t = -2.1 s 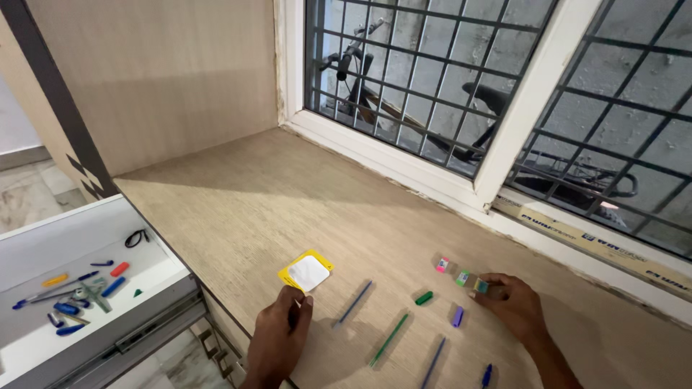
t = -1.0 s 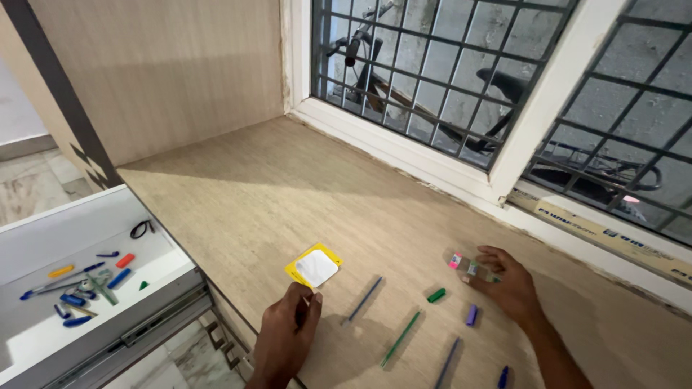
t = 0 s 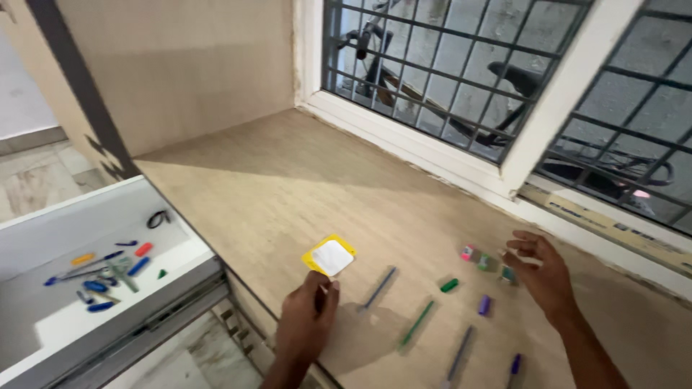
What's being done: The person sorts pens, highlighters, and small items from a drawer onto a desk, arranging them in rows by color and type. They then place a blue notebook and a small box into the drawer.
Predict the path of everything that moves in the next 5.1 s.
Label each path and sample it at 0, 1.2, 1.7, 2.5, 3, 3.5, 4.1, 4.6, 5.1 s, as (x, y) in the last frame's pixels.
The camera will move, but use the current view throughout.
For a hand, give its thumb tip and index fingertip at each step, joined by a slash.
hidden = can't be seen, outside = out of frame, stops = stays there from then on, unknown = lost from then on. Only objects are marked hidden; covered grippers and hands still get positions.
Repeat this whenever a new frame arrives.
red-orange cap: (143, 249) (143, 249) (153, 241) (142, 237) (156, 216) (386, 240) (475, 273) (534, 295) (536, 293)
left hand: (336, 284)/(329, 287) (55, 267)/(47, 262) (47, 275)/(40, 269) (55, 275)/(47, 271) (60, 251)/(48, 244) (280, 264)/(273, 251) (369, 295)/(354, 279) (373, 297)/(360, 286) (375, 298)/(361, 289)
right hand: (504, 254)/(512, 232) (148, 247)/(152, 236) (148, 249)/(149, 233) (143, 246)/(142, 230) (160, 226)/(157, 211) (378, 248)/(387, 238) (532, 285)/(552, 293) (532, 281)/(540, 290) (529, 310)/(539, 288)

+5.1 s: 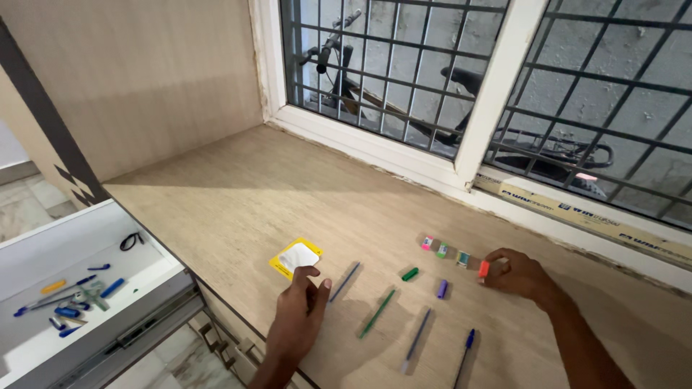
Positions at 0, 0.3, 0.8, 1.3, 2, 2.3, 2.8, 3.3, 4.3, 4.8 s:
clear pen with blue cap: (48, 284) (48, 284) (48, 284) (48, 284) (48, 284) (48, 284) (54, 283) (35, 275) (50, 244) (178, 252)
left hand: (329, 283)/(318, 276) (329, 280)/(318, 273) (257, 262)/(248, 254) (38, 267)/(27, 258) (33, 295)/(41, 286) (46, 291)/(53, 287) (54, 293)/(59, 291) (34, 290)/(38, 286) (74, 260)/(78, 253) (195, 268)/(196, 262)
right hand: (480, 284)/(490, 264) (467, 244)/(479, 230) (273, 227)/(276, 221) (102, 266)/(112, 261) (104, 282)/(109, 279) (98, 281)/(105, 278) (97, 280)/(105, 277) (100, 279)/(105, 277) (79, 245)/(87, 246) (198, 248)/(212, 237)

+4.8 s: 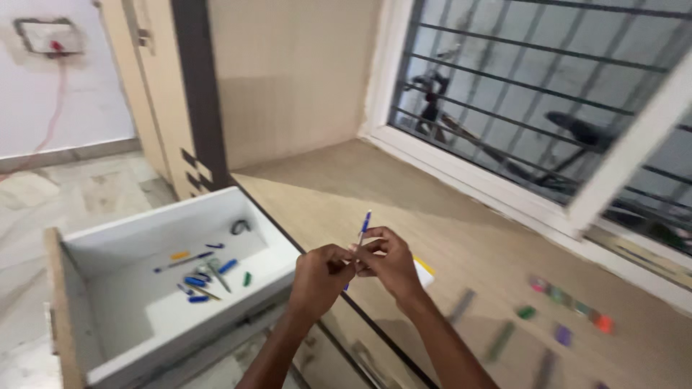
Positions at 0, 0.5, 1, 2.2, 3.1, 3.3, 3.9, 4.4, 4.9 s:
clear pen with blue cap: (358, 249) outside outside outside outside stops
left hand: (353, 265)/(352, 259) outside/(591, 384) outside outside outside outside (327, 266)/(329, 260) (161, 261)/(162, 256) (171, 266)/(173, 261)
right hand: (355, 247)/(362, 240) (617, 387)/(629, 371) outside outside outside outside (338, 261)/(332, 260) (212, 274)/(214, 264) (213, 265)/(221, 262)

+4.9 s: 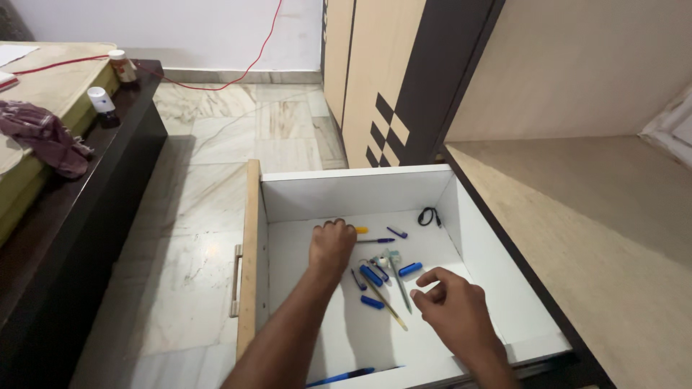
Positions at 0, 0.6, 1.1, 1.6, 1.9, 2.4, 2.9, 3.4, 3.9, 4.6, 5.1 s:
clear pen with blue cap: (365, 241) (430, 246) (488, 285) outside hidden hidden hidden hidden hidden hidden hidden
left hand: (341, 245)/(345, 239) (397, 268)/(404, 270) (467, 326)/(466, 328) outside unknown
right hand: (411, 293)/(419, 288) (430, 272)/(439, 263) (496, 295)/(487, 281) outside unknown

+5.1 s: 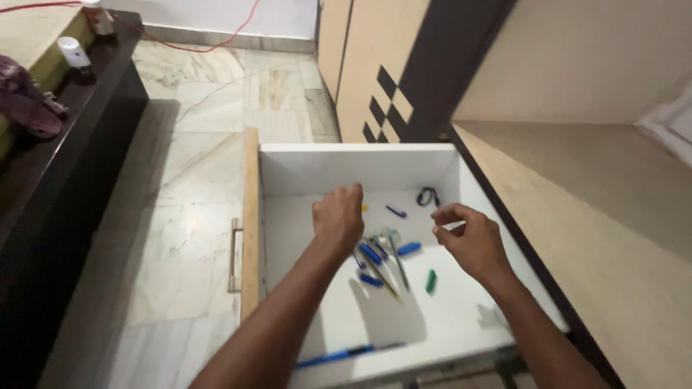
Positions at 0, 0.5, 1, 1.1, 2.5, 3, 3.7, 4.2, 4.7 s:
clear and blue pen cap: (396, 211) (396, 211) (400, 219) (400, 214) outside outside outside outside outside
left hand: (349, 214)/(355, 203) (337, 224)/(344, 218) (334, 222)/(340, 216) (333, 223)/(340, 216) outside outside unknown
right hand: (435, 232)/(436, 219) (402, 231)/(394, 213) (400, 222)/(401, 214) (400, 220)/(401, 211) outside outside outside outside outside

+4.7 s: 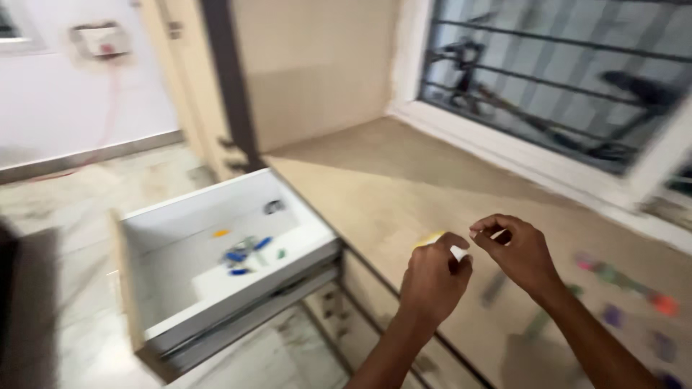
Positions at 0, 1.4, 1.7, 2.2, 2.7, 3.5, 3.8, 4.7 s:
clear and blue pen cap: (221, 259) (221, 259) (226, 256) (226, 255) (232, 224) (395, 230) (581, 299) (655, 358)
left hand: (468, 260)/(463, 248) (208, 269)/(210, 257) (220, 263)/(226, 245) (217, 253)/(219, 252) (228, 232)/(228, 229) (395, 251)/(390, 249) (541, 318)/(539, 299) (640, 372)/(629, 361)
right hand: (476, 235)/(474, 230) (246, 253)/(245, 248) (246, 253)/(246, 250) (246, 249)/(247, 248) (230, 226)/(232, 222) (395, 235)/(394, 220) (589, 302)/(578, 287) outside/(684, 361)

